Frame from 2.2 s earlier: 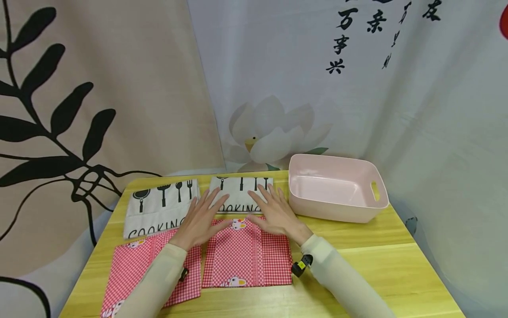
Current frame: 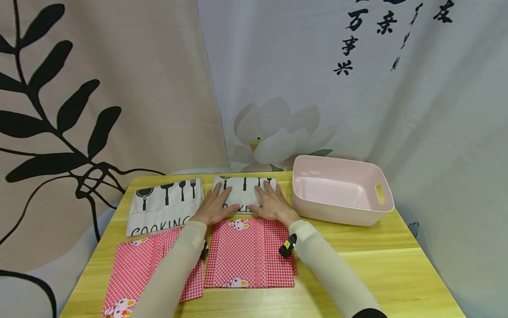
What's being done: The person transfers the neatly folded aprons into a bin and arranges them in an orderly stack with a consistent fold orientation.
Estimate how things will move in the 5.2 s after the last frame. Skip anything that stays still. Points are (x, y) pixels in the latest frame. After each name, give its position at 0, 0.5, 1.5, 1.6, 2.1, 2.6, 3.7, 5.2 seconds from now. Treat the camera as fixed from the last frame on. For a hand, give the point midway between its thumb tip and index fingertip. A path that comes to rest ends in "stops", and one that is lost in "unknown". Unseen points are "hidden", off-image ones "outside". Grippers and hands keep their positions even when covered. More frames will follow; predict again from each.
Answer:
white folded apron with utensil print: (245, 195) (245, 195) (242, 196) (242, 195) (242, 196) (240, 196) (238, 186) (287, 182)
left hand: (229, 195) (229, 194) (226, 193) (225, 193) (223, 193) (219, 190) (215, 181) (262, 177)
right hand: (248, 195) (248, 195) (247, 196) (248, 195) (254, 190) (253, 189) (255, 178) (307, 175)

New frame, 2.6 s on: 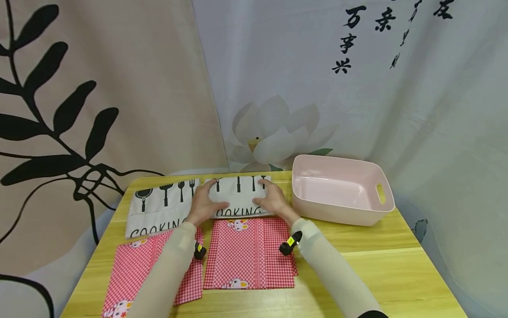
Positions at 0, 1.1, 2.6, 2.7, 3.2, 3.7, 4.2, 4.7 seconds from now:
white folded apron with utensil print: (239, 196) (237, 186) (286, 182) (290, 182) (307, 182) (324, 180) (336, 179) (342, 181)
left hand: (217, 191) (213, 182) (261, 177) (264, 177) (281, 176) (297, 173) (307, 172) (314, 173)
right hand: (252, 190) (253, 178) (306, 175) (310, 175) (327, 176) (345, 175) (356, 174) (363, 174)

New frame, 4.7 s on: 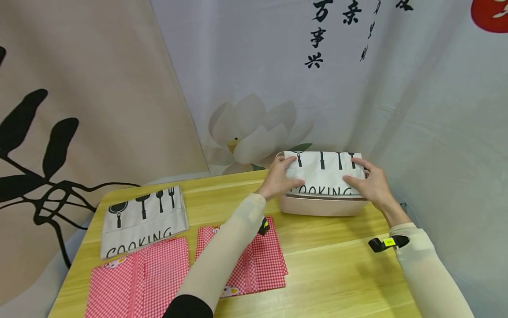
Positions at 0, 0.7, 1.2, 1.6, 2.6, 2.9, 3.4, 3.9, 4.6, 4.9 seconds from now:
white folded apron with utensil print: (323, 175) (321, 179) (321, 182) (313, 188) stops
left hand: (295, 169) (295, 174) (295, 179) (293, 178) (295, 176) (292, 178) (280, 182) (261, 190) (240, 194) (231, 197)
right hand: (342, 167) (340, 172) (338, 176) (336, 178) (327, 175) (322, 177) (308, 180) (292, 184) (268, 188) (258, 190)

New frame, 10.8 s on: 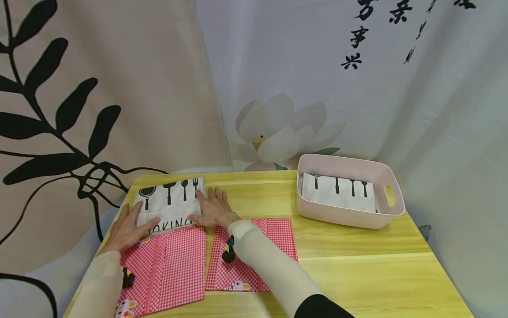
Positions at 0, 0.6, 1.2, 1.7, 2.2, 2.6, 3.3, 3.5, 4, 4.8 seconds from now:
white folded apron with utensil print: (169, 206) (169, 206) (169, 207) (169, 207) (170, 208) (171, 207) (173, 206) (174, 204) (182, 198) (197, 190)
left hand: (143, 209) (146, 211) (148, 211) (147, 211) (149, 210) (149, 210) (151, 207) (151, 205) (159, 200) (176, 191)
right hand: (188, 201) (188, 201) (186, 202) (188, 200) (190, 200) (189, 201) (190, 197) (191, 195) (199, 188) (216, 179)

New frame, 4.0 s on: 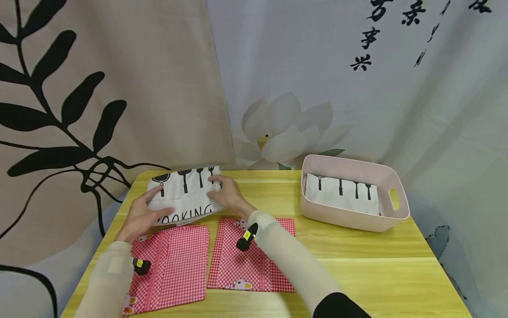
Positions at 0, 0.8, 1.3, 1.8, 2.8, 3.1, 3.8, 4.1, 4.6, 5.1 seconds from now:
white folded apron with utensil print: (186, 195) (201, 187) (214, 185) (231, 184) (266, 178) (275, 178) (293, 179) (298, 178) (311, 178) (325, 177)
left hand: (163, 196) (179, 188) (191, 185) (209, 182) (243, 176) (252, 175) (269, 175) (273, 175) (285, 173) (299, 170)
right hand: (203, 186) (220, 178) (233, 175) (251, 175) (286, 172) (295, 172) (313, 175) (317, 175) (330, 175) (345, 175)

